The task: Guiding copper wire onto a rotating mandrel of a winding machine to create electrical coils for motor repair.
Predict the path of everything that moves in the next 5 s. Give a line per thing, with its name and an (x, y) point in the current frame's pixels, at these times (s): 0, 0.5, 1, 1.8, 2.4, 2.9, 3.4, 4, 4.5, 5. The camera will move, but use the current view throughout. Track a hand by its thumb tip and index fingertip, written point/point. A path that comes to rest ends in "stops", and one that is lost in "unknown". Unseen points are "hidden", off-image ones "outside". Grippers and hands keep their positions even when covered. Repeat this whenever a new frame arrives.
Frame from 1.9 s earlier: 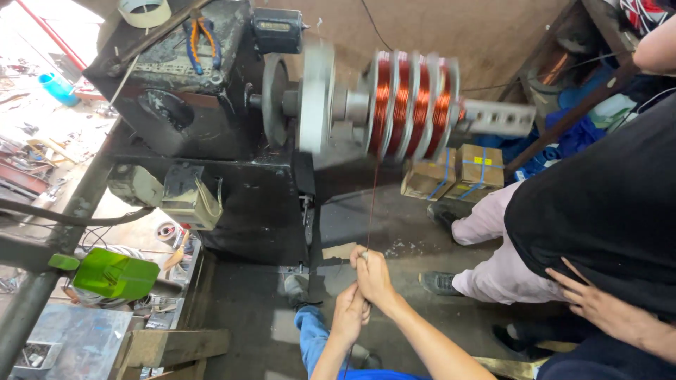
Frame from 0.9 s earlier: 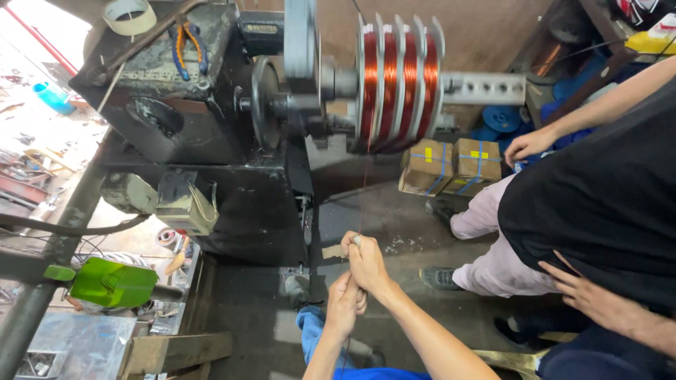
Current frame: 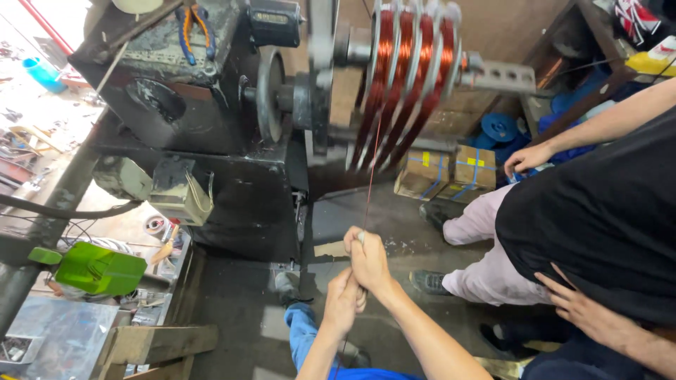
copper wire strand: (369, 201) (362, 215) (358, 218) (363, 204) (361, 206) (354, 222) (354, 230) (355, 221) (355, 217) (361, 199)
left hand: (358, 270)/(356, 288) (352, 289)/(351, 303) (352, 278)/(350, 294) (354, 271)/(351, 286) (357, 276)/(355, 290) (350, 289)/(349, 305) (348, 283)/(347, 297) (350, 273)/(348, 287) (351, 265)/(349, 281) (353, 261)/(352, 276)
right hand: (356, 245)/(350, 252) (349, 265)/(344, 271) (349, 256)/(343, 260) (352, 247)/(347, 252) (352, 255)/(347, 259) (347, 269)/(342, 275) (346, 262)/(342, 268) (347, 253)/(341, 257) (350, 241)/(343, 249) (352, 239)/(348, 245)

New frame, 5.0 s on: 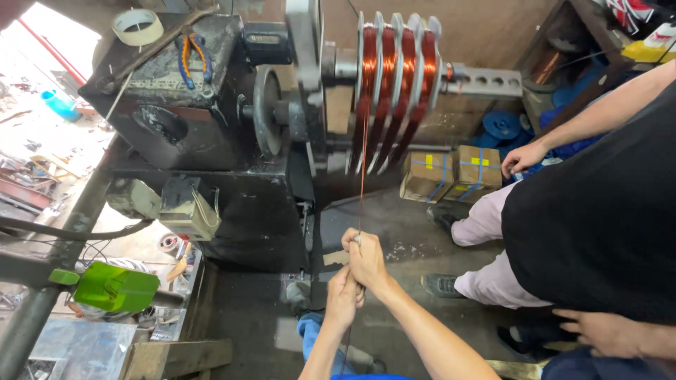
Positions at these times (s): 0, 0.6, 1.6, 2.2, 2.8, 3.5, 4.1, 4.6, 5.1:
copper wire strand: (361, 206) (358, 227) (364, 184) (360, 221) (361, 203) (362, 227) (362, 215) (360, 219) (360, 232)
left hand: (357, 267)/(357, 283) (358, 284)/(358, 298) (358, 253)/(359, 269) (357, 271)/(360, 284) (356, 267)/(360, 282) (357, 278)/(357, 294) stops
right hand: (354, 246)/(350, 252) (354, 264)/(348, 267) (354, 229)/(350, 236) (355, 247)/(349, 255) (355, 241)/(352, 250) (355, 253)/(349, 260) (355, 255)/(350, 262) (354, 253)/(349, 260) (353, 258)/(349, 264)

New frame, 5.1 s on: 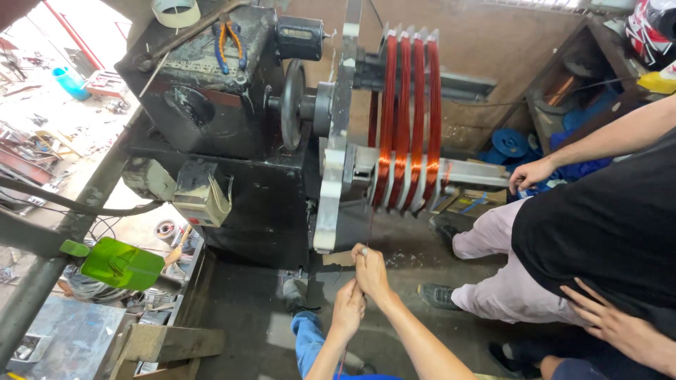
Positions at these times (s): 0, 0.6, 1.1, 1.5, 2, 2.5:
copper wire strand: (370, 232) (380, 195) (380, 199) (375, 204) (382, 198) (376, 196)
left hand: (361, 281)/(363, 295) (366, 255)/(370, 268) (364, 274)/(365, 290) (363, 286)/(366, 302) (371, 268)/(372, 286) (369, 256)/(370, 272)
right hand: (361, 257)/(356, 263) (371, 230)/(364, 236) (362, 242)/(358, 233) (367, 245)/(355, 247) (374, 223)/(365, 224) (372, 206)/(363, 205)

